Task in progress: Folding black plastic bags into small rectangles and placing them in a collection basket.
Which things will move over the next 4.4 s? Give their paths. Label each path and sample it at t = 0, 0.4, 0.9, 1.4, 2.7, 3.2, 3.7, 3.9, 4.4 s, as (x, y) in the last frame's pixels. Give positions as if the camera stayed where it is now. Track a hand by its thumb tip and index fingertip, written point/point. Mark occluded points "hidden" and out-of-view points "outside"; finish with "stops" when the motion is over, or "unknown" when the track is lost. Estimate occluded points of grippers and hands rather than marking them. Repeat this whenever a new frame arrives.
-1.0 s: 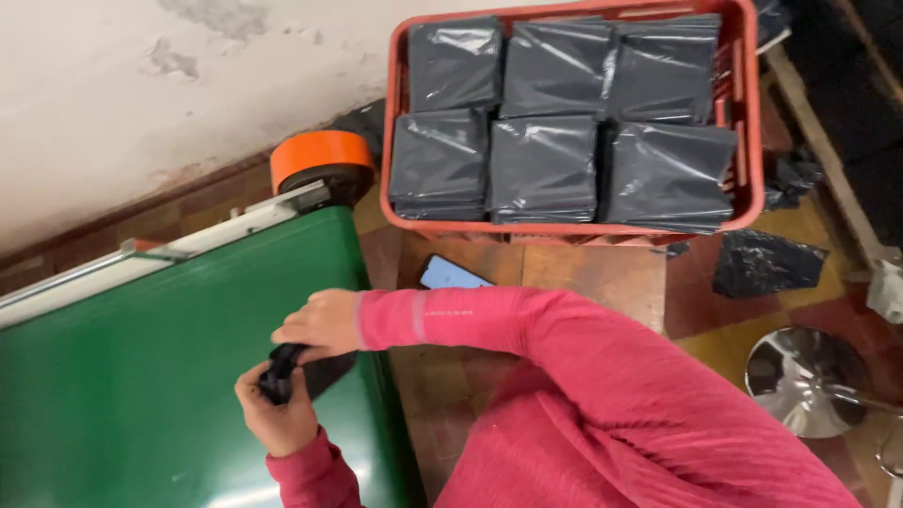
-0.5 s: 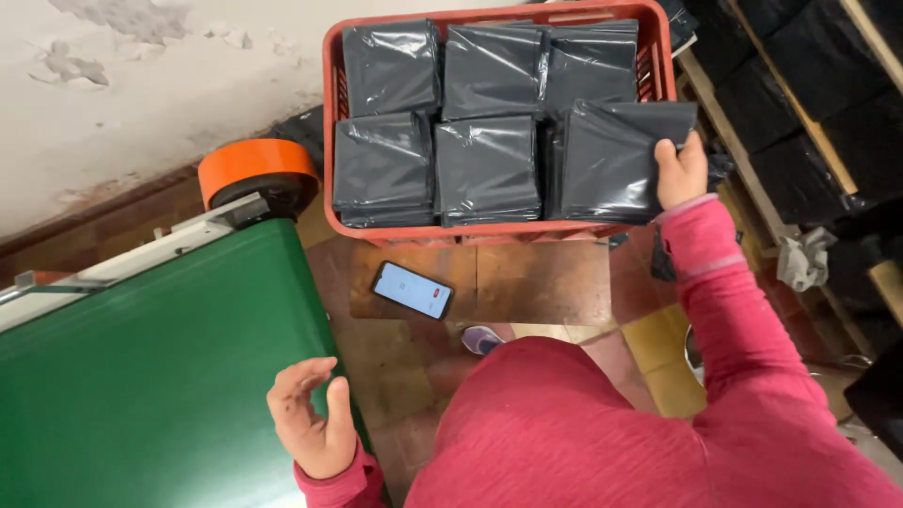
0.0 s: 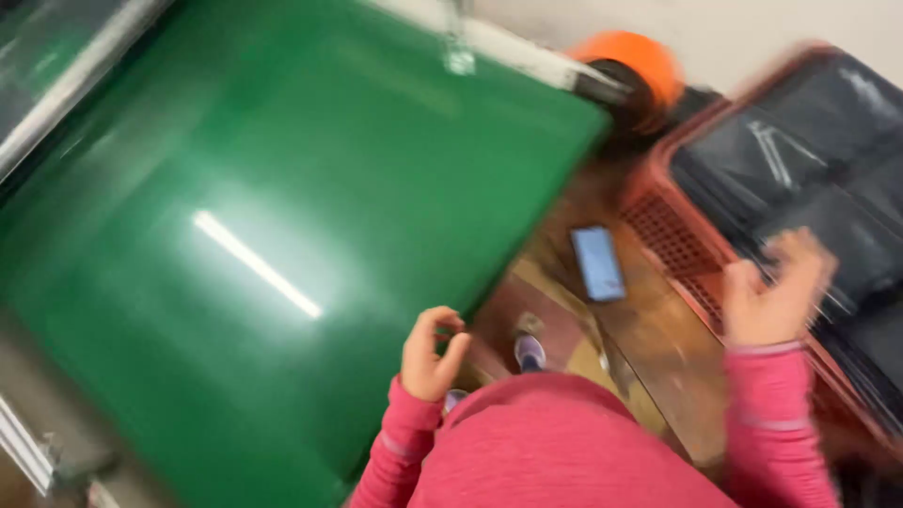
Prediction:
black plastic bag: hidden hidden (228, 141) (228, 141) (327, 159) (342, 176) (361, 172) (374, 187) (395, 221)
left hand: (464, 335)/(454, 314) (368, 444)/(353, 432) (392, 401)/(377, 380) (454, 320)/(439, 280) (287, 173)/(266, 174) (296, 230)/(334, 207) (371, 253)/(358, 240) (395, 258)/(391, 253) (381, 226)/(373, 229)
right hand: (738, 281)/(769, 255) (397, 366)/(382, 335) (487, 291)/(493, 276) (529, 246)/(525, 245) (365, 109)/(348, 82) (419, 161)/(407, 161) (406, 226)/(389, 205) (399, 258)/(380, 241) (449, 221)/(436, 222)

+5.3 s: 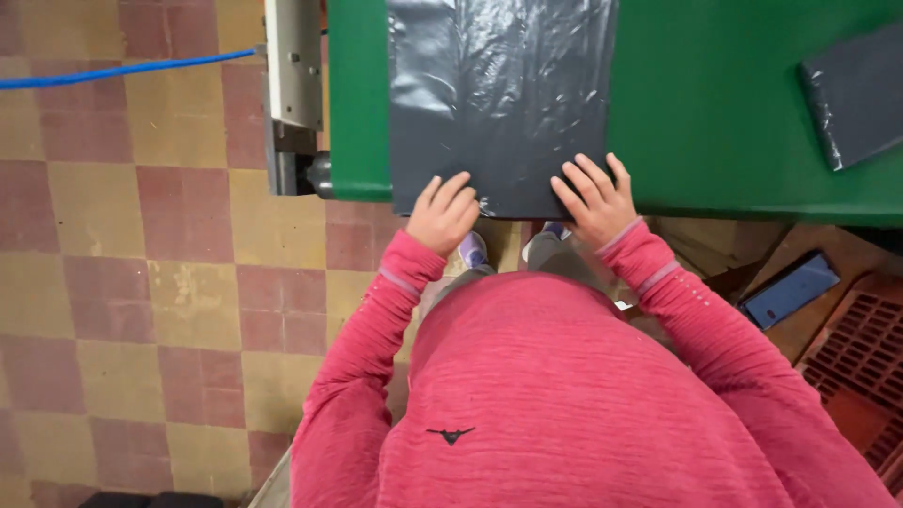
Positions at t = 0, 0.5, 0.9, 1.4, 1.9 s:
crinkled black plastic bag: (501, 99) (530, 102) (522, 83) (538, 81) (528, 90)
left hand: (470, 211)/(471, 204) (435, 249)/(441, 234) (447, 2)/outside (508, 28)/(497, 19) (423, 61)/(432, 55)
right hand: (564, 217)/(554, 179) (610, 241)/(601, 226) outside (586, 22)/(590, 3) (591, 120)/(585, 114)

